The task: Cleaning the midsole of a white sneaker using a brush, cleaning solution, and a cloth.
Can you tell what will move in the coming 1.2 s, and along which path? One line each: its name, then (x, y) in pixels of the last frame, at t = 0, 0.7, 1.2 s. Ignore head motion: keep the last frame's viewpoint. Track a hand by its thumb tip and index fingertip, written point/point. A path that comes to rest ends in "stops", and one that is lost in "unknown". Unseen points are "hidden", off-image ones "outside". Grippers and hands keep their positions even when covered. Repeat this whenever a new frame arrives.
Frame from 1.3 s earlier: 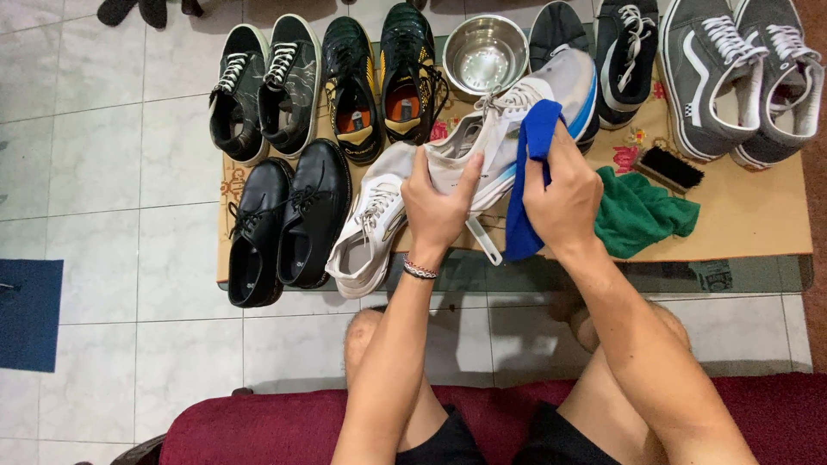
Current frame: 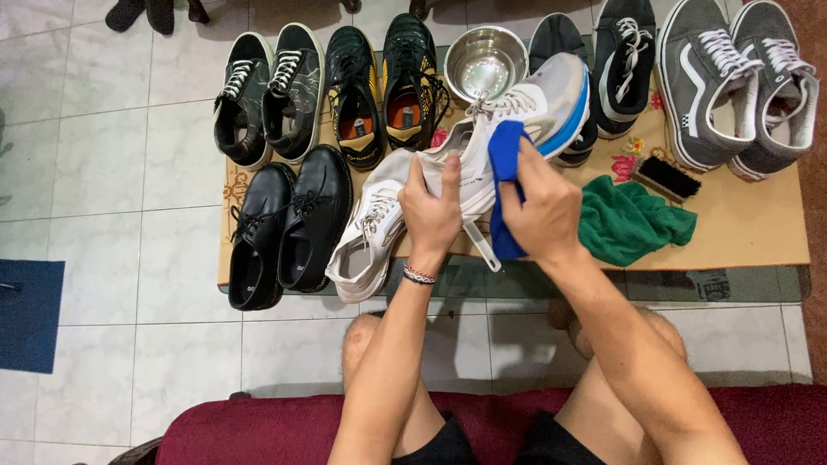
right hand: (504, 177)/(509, 151) (497, 186)/(507, 155) (487, 188)/(496, 161)

